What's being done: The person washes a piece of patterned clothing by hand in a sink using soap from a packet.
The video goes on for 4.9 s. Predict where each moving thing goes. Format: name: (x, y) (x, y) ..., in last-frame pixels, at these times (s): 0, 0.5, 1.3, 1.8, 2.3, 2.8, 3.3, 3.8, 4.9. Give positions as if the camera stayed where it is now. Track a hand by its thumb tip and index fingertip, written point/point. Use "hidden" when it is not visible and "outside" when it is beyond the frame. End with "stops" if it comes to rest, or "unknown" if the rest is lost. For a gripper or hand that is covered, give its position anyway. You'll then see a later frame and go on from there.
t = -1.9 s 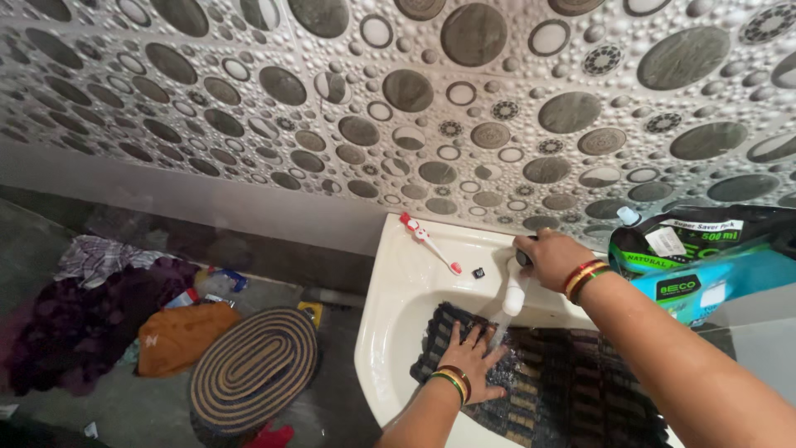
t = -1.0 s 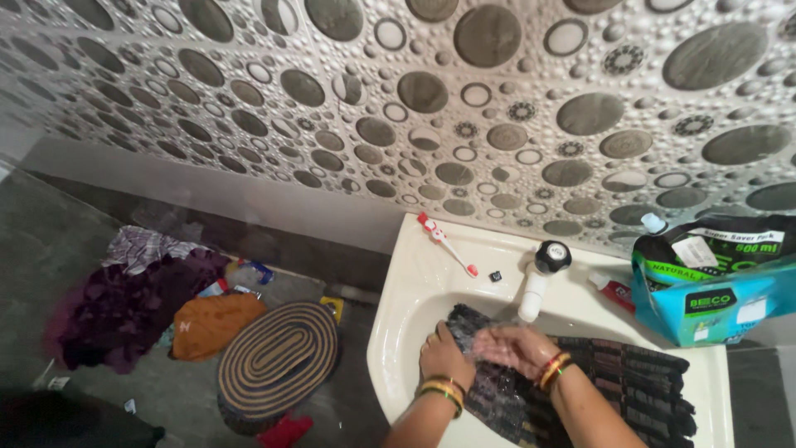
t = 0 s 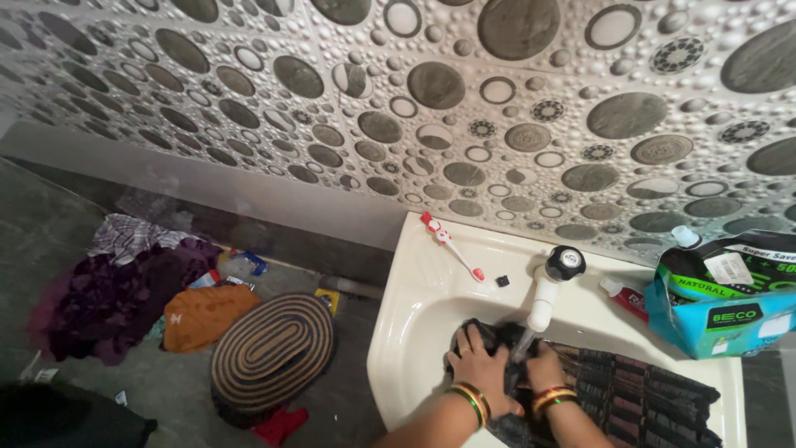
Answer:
dark striped patterned cloth: (582, 396) (592, 404) (570, 409) (573, 410) (574, 417) (564, 418) (560, 415) (560, 422) (555, 399)
blue and black detergent pouch: (731, 294) (731, 294) (731, 294) (731, 294) (787, 307) outside outside outside outside
left hand: (516, 412)/(497, 349) (512, 364)/(490, 339) (517, 367)/(509, 347) (526, 439)/(521, 370) (497, 414)/(495, 372) outside/(516, 386) outside/(510, 388) (500, 433)/(501, 378) (609, 434)/(606, 379)
right hand: (523, 357)/(523, 343) (528, 348)/(530, 343) (544, 419)/(548, 360) (677, 375)/(690, 358) outside outside outside outside outside

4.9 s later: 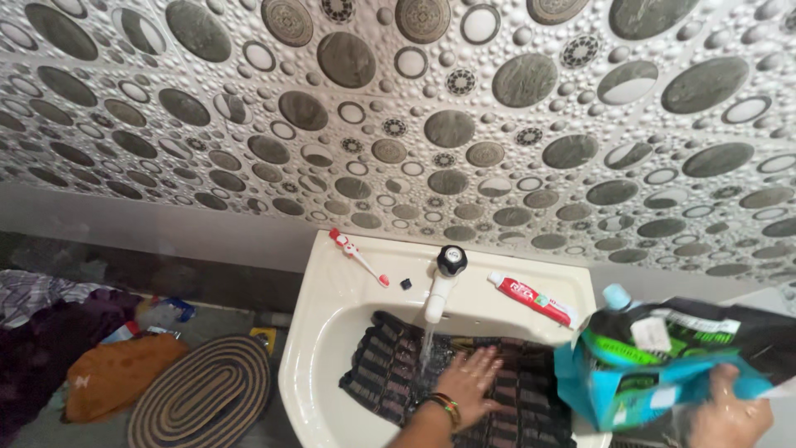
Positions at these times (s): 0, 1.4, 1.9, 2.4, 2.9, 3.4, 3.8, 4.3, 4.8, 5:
dark striped patterned cloth: (458, 383) (457, 380) (438, 383) (436, 381) (431, 388) (449, 381) (432, 381) (440, 391) (435, 379) (438, 380)
blue and black detergent pouch: (659, 361) (547, 258) stops
left hand: (501, 405)/(498, 358) (495, 400)/(493, 349) (388, 409)/(379, 361) (404, 384)/(386, 335) (409, 391)/(387, 344) (420, 431)/(415, 348) (415, 370)/(406, 339) (388, 414)/(401, 367) (412, 409)/(391, 336) (418, 419)/(418, 350)
right hand: (718, 367)/(715, 373) (614, 302)/(642, 303) (413, 368)/(447, 335) (456, 402)/(461, 353) (373, 391)/(371, 354) (422, 404)/(441, 355) (434, 375)/(437, 344) (404, 411)/(400, 361) (463, 391)/(489, 349) (437, 411)/(456, 369)

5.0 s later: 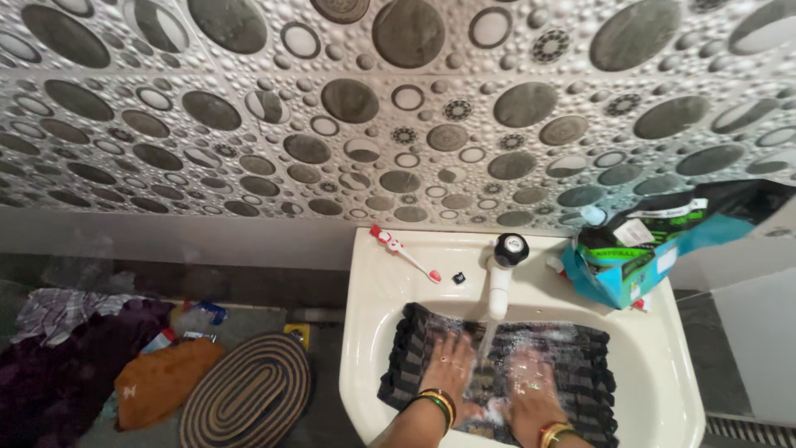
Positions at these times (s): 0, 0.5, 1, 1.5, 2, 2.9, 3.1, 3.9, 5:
left hand: (481, 416)/(472, 343) (473, 386)/(477, 347) (486, 400)/(476, 342) (478, 384)/(486, 344) (524, 402)/(500, 344) (505, 393)/(504, 379) (506, 389)/(499, 380) (508, 398)/(506, 353) (521, 389)/(495, 340)
right hand: (501, 406)/(515, 360) (498, 385)/(487, 355) (487, 355)/(486, 338) (458, 381)/(457, 344) (529, 392)/(527, 354) (475, 330)/(459, 333) (474, 333)/(462, 330) (495, 379)/(487, 379) (488, 251)/(516, 240)

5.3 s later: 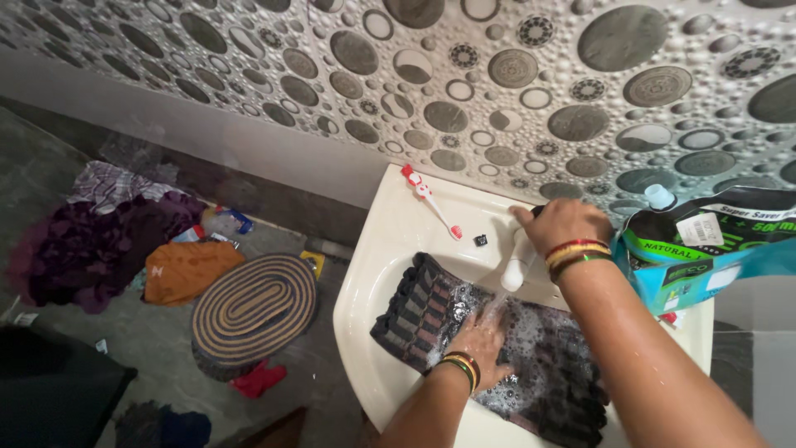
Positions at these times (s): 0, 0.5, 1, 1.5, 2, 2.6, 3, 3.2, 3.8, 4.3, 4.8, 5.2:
dark striped patterned cloth: (493, 348) (493, 348) (503, 362) (496, 355) (499, 359) (508, 362) (494, 364) (496, 378) (587, 367) (484, 353) stops
black tap knob: (541, 217) (549, 222) (557, 227) stops
left hand: (514, 371)/(500, 320) (512, 372)/(499, 320) (469, 361)/(489, 330) (472, 380)/(472, 308) (477, 365)/(485, 319) (442, 347)/(440, 276) (440, 325)/(422, 265) (443, 360)/(480, 289) (481, 325)/(507, 315) (458, 409)/(456, 367) (451, 405)/(466, 333) (457, 414)/(469, 329)
right hand: (518, 214)/(557, 220) (526, 209)/(550, 210) (466, 337)/(475, 311) (531, 372)/(562, 350) (486, 342)/(504, 315) (574, 380)/(657, 368) (575, 403)/(590, 384) outside/(601, 446) outside (598, 382)/(580, 363) (440, 363)/(460, 320) (576, 375)/(572, 335)

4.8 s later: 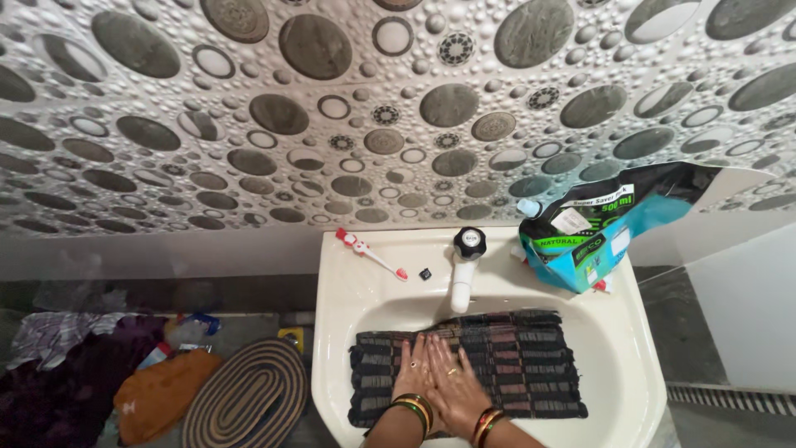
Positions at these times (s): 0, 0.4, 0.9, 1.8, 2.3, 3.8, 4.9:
dark striped patterned cloth: (466, 370) (463, 368) (466, 365) (461, 366) (462, 369) (477, 357) (477, 360)
left hand: (448, 425)/(442, 353) (455, 432)/(442, 348) (448, 427)/(440, 355) (449, 427)/(438, 356) (457, 430)/(442, 358) (478, 404)/(494, 370) (462, 375)/(448, 336)
right hand: (426, 389)/(430, 344) (542, 357)/(527, 322) (575, 405)/(594, 338) (702, 352)/(674, 317) outside (455, 241)/(483, 213) (443, 297)/(444, 308)

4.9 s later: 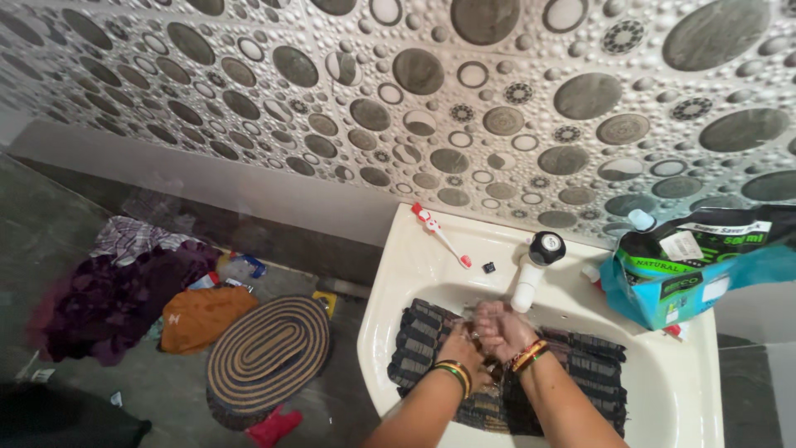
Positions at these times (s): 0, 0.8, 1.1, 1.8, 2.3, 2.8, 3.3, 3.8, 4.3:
dark striped patterned cloth: (510, 371) (518, 373) (495, 372) (517, 375) (507, 374) (515, 374) (498, 367) (476, 356) (469, 358)
left hand: (491, 381)/(484, 340) (478, 329)/(475, 322) (425, 360)/(413, 308) (518, 356)/(512, 308) (442, 332)/(443, 315) (484, 386)/(476, 321) (496, 391)/(483, 325) (497, 353)/(481, 327) (529, 362)/(474, 309)
right hand: (490, 300)/(490, 311) (497, 310)/(480, 312) (487, 305)/(474, 307) (529, 326)/(516, 320) (563, 371)/(593, 335) (581, 402)/(601, 352) (535, 340)/(555, 320) (483, 350)/(521, 317) (510, 321)/(509, 305)

